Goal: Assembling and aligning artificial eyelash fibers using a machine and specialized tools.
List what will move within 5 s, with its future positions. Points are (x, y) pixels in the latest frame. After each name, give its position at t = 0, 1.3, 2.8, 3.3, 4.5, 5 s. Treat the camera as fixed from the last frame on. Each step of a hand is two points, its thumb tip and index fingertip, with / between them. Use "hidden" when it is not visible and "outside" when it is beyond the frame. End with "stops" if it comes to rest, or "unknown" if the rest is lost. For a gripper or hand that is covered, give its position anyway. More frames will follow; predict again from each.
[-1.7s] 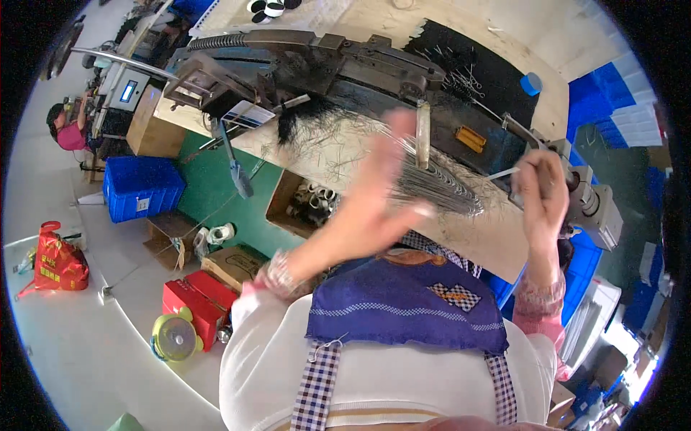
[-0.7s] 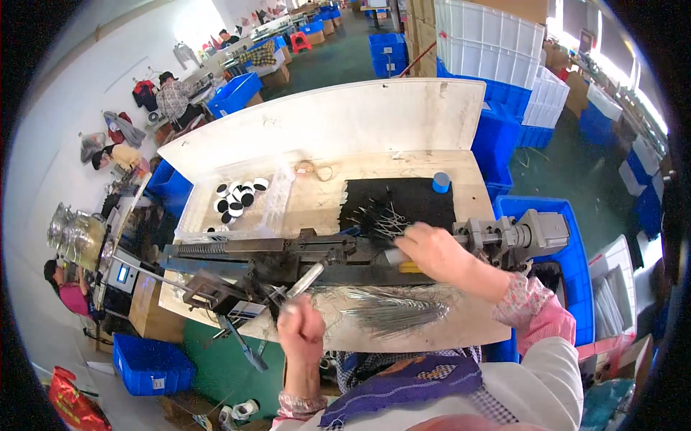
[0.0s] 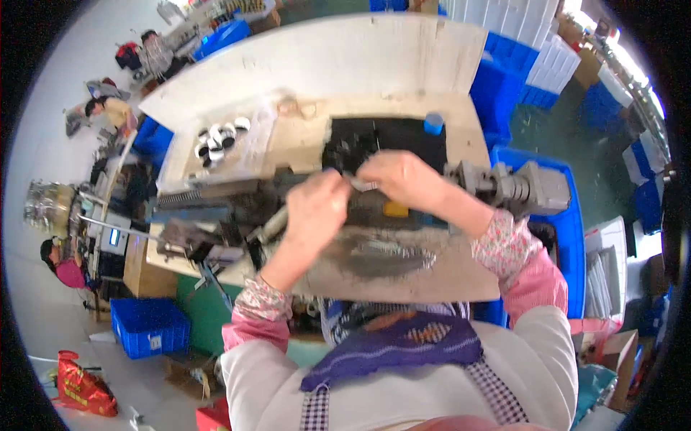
small yellow fiber holder: (396, 209) (397, 198) (409, 151) hidden (354, 173) (356, 178)
flat silver metal comb: (365, 184) hidden (420, 130) (387, 159) hidden (361, 171)
thin wire brush stem: (352, 179) hidden (377, 179) stops
small tuft of black fibers: hidden (255, 230) (393, 171) (367, 170) hidden hidden
left hand: (339, 192)/(342, 191) (250, 234)/(256, 240) (395, 173)/(400, 186) (369, 178)/(379, 185) (323, 181)/(368, 171) (329, 185)/(365, 173)
right hand: (371, 184)/(367, 177) (404, 183)/(410, 189) (412, 141)/(411, 132) (383, 171)/(377, 166) (385, 181)/(362, 161) (380, 172)/(372, 166)

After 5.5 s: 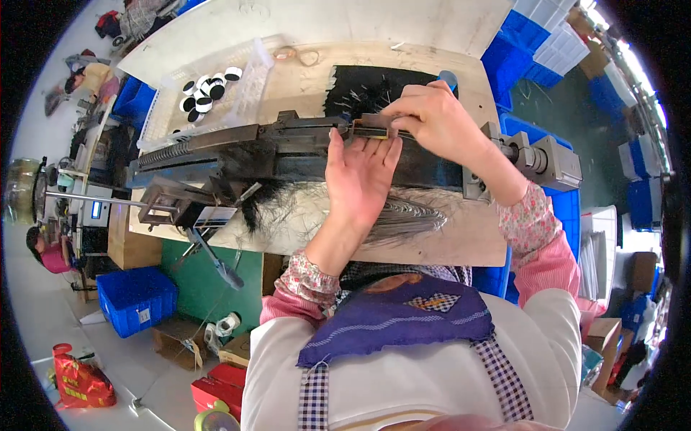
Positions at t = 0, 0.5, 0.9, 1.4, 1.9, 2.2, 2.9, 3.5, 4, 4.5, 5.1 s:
small yellow fiber holder: (369, 130) (368, 132) (372, 129) (366, 128) (368, 128) (362, 129) (416, 164) stops
flat silver metal comb: (376, 120) (370, 125) (375, 122) (404, 134) (392, 108) (410, 158) (430, 235) (440, 197) (450, 148) (405, 146) (399, 147)
white-wrapped machine lever: (356, 181) (356, 181) (356, 181) (356, 181) (356, 181) (356, 181) (356, 181) (356, 181) (356, 181) (313, 158) (312, 161)
left hand: (332, 128)/(375, 123) (322, 132)/(372, 126) (325, 135)/(374, 131) (321, 130)/(355, 146) (326, 137)/(367, 130) (331, 136)/(366, 132) (399, 185)/(415, 174) (211, 265)/(180, 266) (331, 207)/(341, 212) (280, 162)/(282, 167) (316, 185)/(312, 180)
right hand: (401, 127)/(391, 120) (390, 126)/(381, 119) (397, 122)/(387, 117) (436, 131)/(431, 128) (397, 115)/(392, 103) (395, 152)/(392, 133) (444, 236)/(438, 227) (493, 191)/(495, 182) (442, 148)/(437, 139) (421, 145)/(410, 132) (418, 153)/(414, 142)

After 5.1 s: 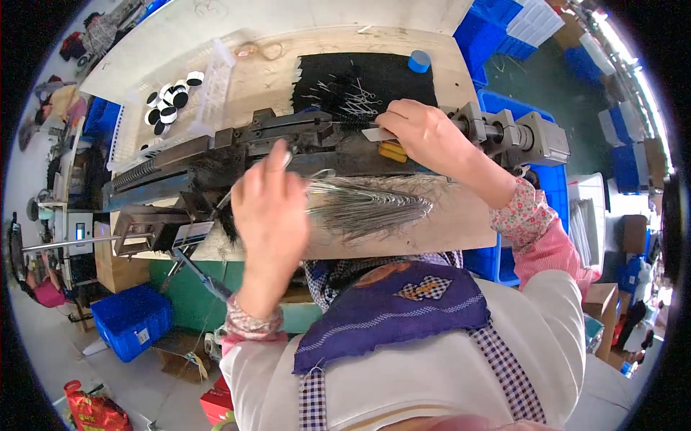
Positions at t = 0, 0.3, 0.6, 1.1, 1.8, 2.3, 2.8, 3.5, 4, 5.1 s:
small yellow fiber holder: (393, 151) (393, 151) (393, 151) (393, 151) (393, 151) (393, 151) (393, 151) (411, 180) (423, 203) (354, 119)
flat silver metal comb: (378, 135) (400, 108) (428, 76) (360, 118) (314, 116) (318, 117) hidden hidden hidden hidden
white-wrapped machine lever: (286, 161) (304, 177) (312, 178) (312, 178) (312, 178) (324, 175) (325, 176) (325, 176) (325, 176) hidden
thin wire brush stem: (358, 124) (352, 75) hidden hidden hidden hidden hidden hidden hidden hidden
thin wire brush stem: hidden hidden (346, 203) (340, 113) (305, 120) hidden hidden hidden (369, 120) (369, 120)
small tuft of black fibers: (350, 125) (341, 70) hidden hidden hidden hidden hidden hidden hidden hidden
small tuft of black fibers: hidden hidden hidden hidden hidden hidden (223, 206) (375, 131) (344, 119) (350, 119)
left hand: (293, 186)/(288, 181) (316, 209)/(320, 195) (347, 214)/(341, 216) (335, 123)/(332, 122) (282, 173)/(292, 196) (347, 180)/(341, 173) (214, 210)/(223, 207) (370, 134)/(377, 150) (345, 120)/(358, 133) (309, 122)/(363, 107)
right hand: (398, 139)/(393, 128) (380, 96)/(381, 88) (416, 92)/(417, 79) (363, 125)/(363, 114) (323, 126)/(329, 118) (336, 124)/(334, 114) (381, 151)/(381, 149) (374, 154)/(377, 150) (430, 187)/(428, 182) (363, 93)/(352, 79)

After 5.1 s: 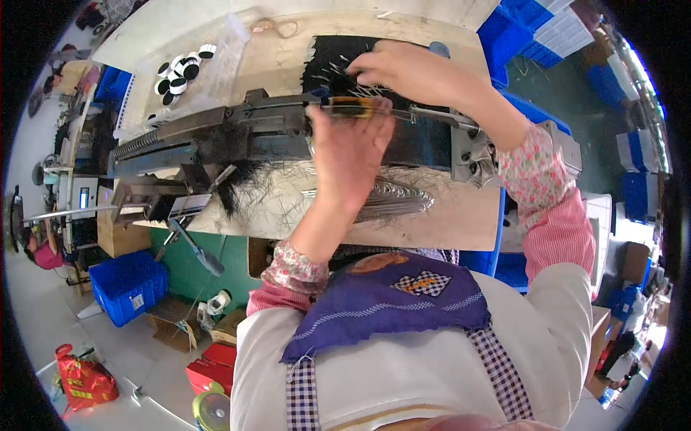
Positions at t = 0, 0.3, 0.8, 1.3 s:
small yellow fiber holder: (354, 107) (329, 101) (340, 108) (340, 107)
flat silver metal comb: hidden hidden (364, 104) (385, 107)
left hand: (308, 106)/(367, 95) (299, 114)/(359, 101) (292, 109)/(351, 98) (289, 109)/(350, 106)
right hand: (367, 80)/(359, 65) (372, 120)/(347, 104) (370, 103)/(362, 94) (418, 114)/(409, 107)

